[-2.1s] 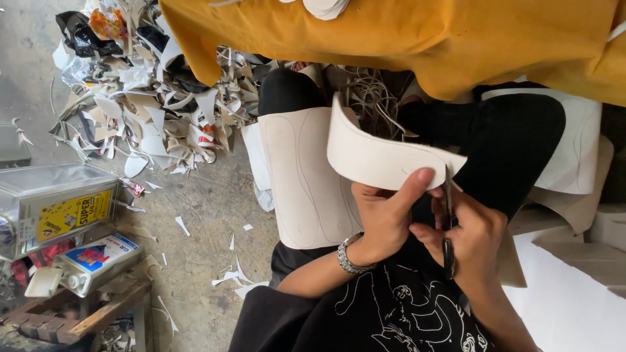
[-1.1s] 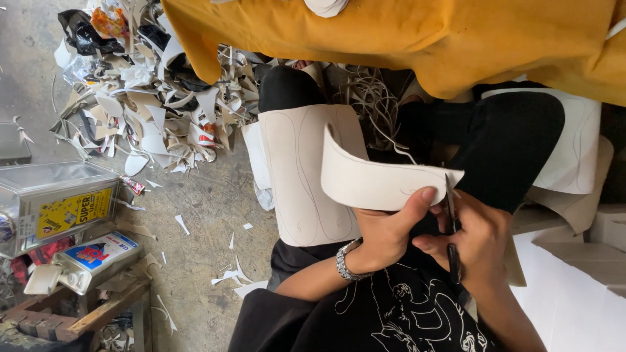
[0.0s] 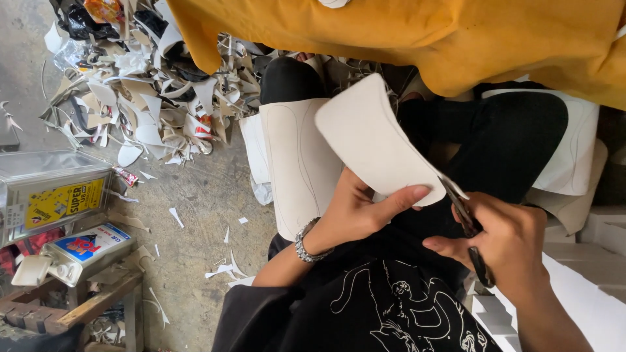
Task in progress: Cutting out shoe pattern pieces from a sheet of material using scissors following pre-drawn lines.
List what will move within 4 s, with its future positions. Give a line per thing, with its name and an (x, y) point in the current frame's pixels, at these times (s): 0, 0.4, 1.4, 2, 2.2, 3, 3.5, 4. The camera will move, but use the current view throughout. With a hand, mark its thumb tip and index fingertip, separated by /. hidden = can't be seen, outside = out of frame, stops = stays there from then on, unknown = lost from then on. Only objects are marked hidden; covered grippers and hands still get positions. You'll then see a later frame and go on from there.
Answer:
black-handled scissors: (467, 217) (465, 220) (467, 225) (456, 224) (452, 221) (447, 227) (449, 228) (451, 222)
white insole cutout: (377, 145) (371, 138) (387, 141) (386, 141) (383, 136) (388, 148) (392, 146) (399, 151)
left hand: (426, 195)/(425, 191) (425, 202)/(428, 195) (423, 189)/(399, 217) (408, 177)/(388, 210) (407, 179)/(385, 212) (417, 188)/(392, 222) (422, 190)/(403, 214) (429, 197)/(412, 218)
right hand: (425, 243)/(464, 225) (426, 245)/(465, 229) (419, 244)/(465, 227) (412, 244)/(442, 212) (411, 246)/(447, 228) (407, 245)/(438, 225) (412, 241)/(436, 230) (418, 236)/(435, 224)

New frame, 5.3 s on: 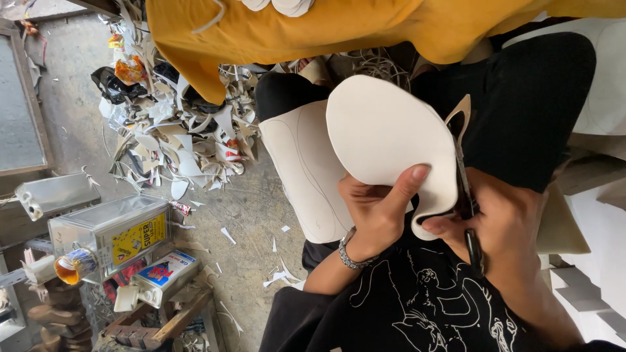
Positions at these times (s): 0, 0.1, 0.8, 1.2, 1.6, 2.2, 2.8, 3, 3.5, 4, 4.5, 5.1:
black-handled scissors: (468, 198) (467, 198) (478, 193) (479, 190) (485, 183) (493, 182) (467, 89) (423, 70) (422, 92) (418, 99) (430, 105) (382, 117)
white insole cutout: (396, 147) (395, 147) (402, 151) (408, 155) (416, 156) (420, 157) (327, 101) (239, 21) outside outside outside hidden
white sheet with traced outlines: (307, 171) (307, 171) (307, 171) (307, 171) (307, 171) (307, 171) (307, 171) (307, 171) (307, 171) (307, 171) (307, 171) (328, 157)
left hand: (422, 168)/(411, 188) (420, 169)/(410, 188) (425, 175)/(407, 202) (425, 179)/(407, 204) (428, 183)/(407, 210) (430, 182)/(414, 205) (328, 119)/(328, 131) (234, 18)/(223, 30) outside outside (297, 141)/(246, 122) (291, 195)/(285, 185)
right hand: (423, 232)/(451, 193) (421, 227)/(448, 193) (429, 226)/(480, 213) (428, 217)/(476, 206) (436, 215)/(480, 194) (443, 211)/(490, 188) (444, 92)/(437, 94) (405, 66)/(402, 80) (391, 88)/(399, 101) (391, 100)/(407, 104) (396, 96)/(407, 107) (360, 133)/(367, 131)

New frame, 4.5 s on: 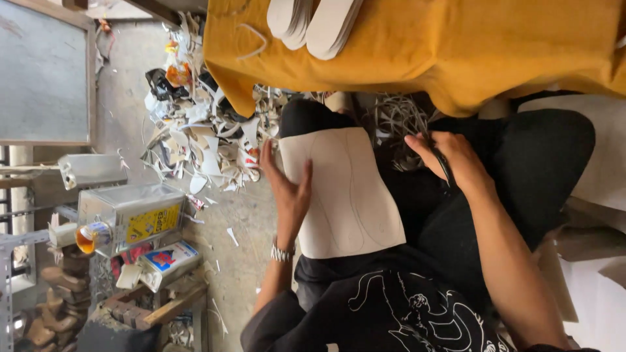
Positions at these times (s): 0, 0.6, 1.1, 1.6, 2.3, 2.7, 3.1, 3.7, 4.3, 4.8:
black-handled scissors: (434, 152) (391, 154) (467, 151) (430, 256) (421, 244) (416, 245) (415, 242) (415, 248) stops
white sheet with traced outlines: (342, 193) (338, 179) (332, 177) (337, 165) (352, 166) (353, 167) (356, 171) (351, 168) (356, 174) (362, 175)
left hand: (310, 163)/(269, 140) (297, 209)/(294, 199) (356, 249)/(375, 243) (350, 221)/(358, 232) (398, 212)/(398, 224) (387, 205)/(388, 202) (391, 210)/(391, 222) (386, 203)/(388, 205) (391, 213)/(386, 234) (394, 218)/(391, 244)
right hand: (404, 139)/(415, 149) (369, 165)/(376, 164) (446, 151)/(448, 148) (425, 261)/(409, 255) (400, 248)/(408, 244) (398, 248)/(408, 258) (395, 246)/(403, 254) (399, 256)/(403, 271) (400, 249)/(401, 263) (397, 246)/(412, 261)

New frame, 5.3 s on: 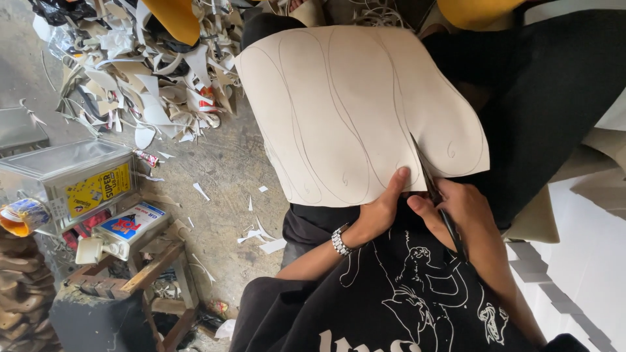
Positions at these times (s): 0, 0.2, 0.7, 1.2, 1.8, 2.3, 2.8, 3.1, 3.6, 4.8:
black-handled scissors: (433, 194) (431, 188) (431, 187) (425, 176) (420, 173) (414, 175) (408, 173) (402, 166) (399, 145) (400, 131)
white sheet with traced outlines: (358, 115) (355, 113) (351, 114) (349, 115) (348, 116) (344, 113) (346, 110) (365, 102) (356, 88) (344, 87)
left hand: (403, 169)/(410, 168) (407, 163)/(409, 181) (406, 164)/(410, 181) (403, 169)/(411, 172) (400, 181)/(400, 167) (400, 177)/(401, 169) (400, 187)/(393, 217) (356, 61)/(319, 7) (361, 23)/(330, 19) (348, 26)/(321, 18)
right hand: (408, 198)/(432, 211) (403, 194)/(429, 207) (404, 189)/(434, 207) (404, 178)/(422, 198) (400, 170)/(411, 190) (386, 166)/(403, 187) (385, 161)/(395, 187) (380, 164)/(382, 163) (375, 145)/(387, 138) (369, 131)/(397, 152)

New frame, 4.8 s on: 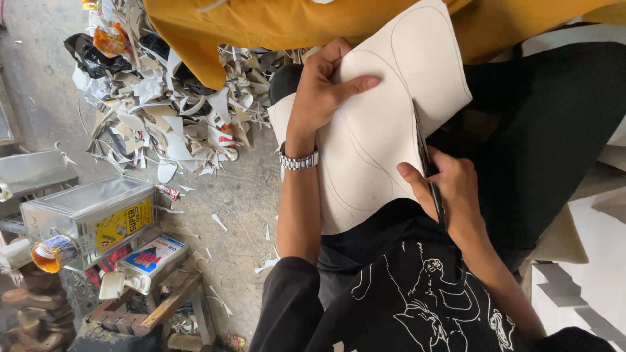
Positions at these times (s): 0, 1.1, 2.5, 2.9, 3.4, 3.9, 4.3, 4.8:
black-handled scissors: (426, 164) (434, 141) (427, 109) (425, 101) (447, 106) (442, 100) (563, 181) (469, 191)
white sheet with traced outlines: (372, 127) (354, 138) (334, 158) (341, 193) stops
white insole cutout: hidden hidden (409, 41) (416, 37) (464, 35) (470, 41) (476, 110) (419, 186)
left hand: (378, 79)/(352, 73) (380, 85)/(349, 79) (380, 89)/(359, 82) (381, 31)/(385, 3) (455, 8)/(438, 13) (463, 19)/(429, 18) (483, 95)/(495, 94) (446, 199)/(429, 182)
right hand: (398, 166)/(424, 182) (400, 149)/(444, 157) (392, 126)/(438, 126) (389, 112)/(435, 115) (407, 123)/(451, 121) (400, 117)/(443, 110) (520, 187)/(515, 180) (428, 192)/(446, 196)

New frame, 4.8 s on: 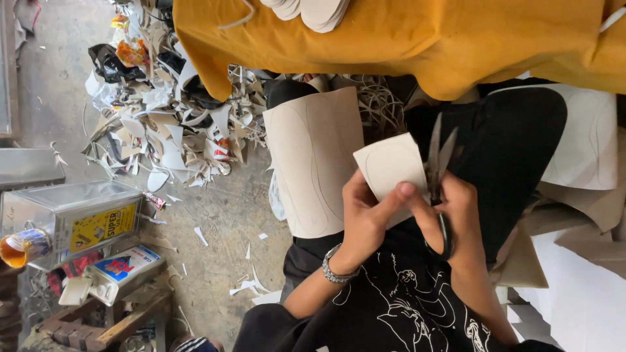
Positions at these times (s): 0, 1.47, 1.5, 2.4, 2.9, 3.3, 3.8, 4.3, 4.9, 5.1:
black-handled scissors: (435, 186) (439, 212) (439, 212) (446, 222) (447, 222) (448, 218) (450, 218) (459, 205) (440, 208) (440, 208)
white insole cutout: (391, 171) (391, 191) (391, 191) (397, 208) (398, 213) (393, 215) (388, 217) (370, 229) (370, 189) (373, 197)
left hand: (413, 181)/(400, 169) (404, 183)/(383, 215) (406, 185)/(380, 219) (411, 202)/(423, 199) (413, 213)/(414, 220) (409, 218)/(416, 215) (408, 220)/(398, 223) (343, 193)/(374, 207) (428, 177)/(433, 206) (429, 186)/(432, 214)
right hand: (400, 184)/(416, 192) (401, 231)/(427, 209) (401, 231)/(427, 207) (408, 248)/(444, 227) (413, 259)/(439, 219) (416, 261)/(452, 226) (417, 264)/(453, 222) (421, 233)/(450, 208) (401, 229)/(429, 214) (402, 235)/(427, 216)

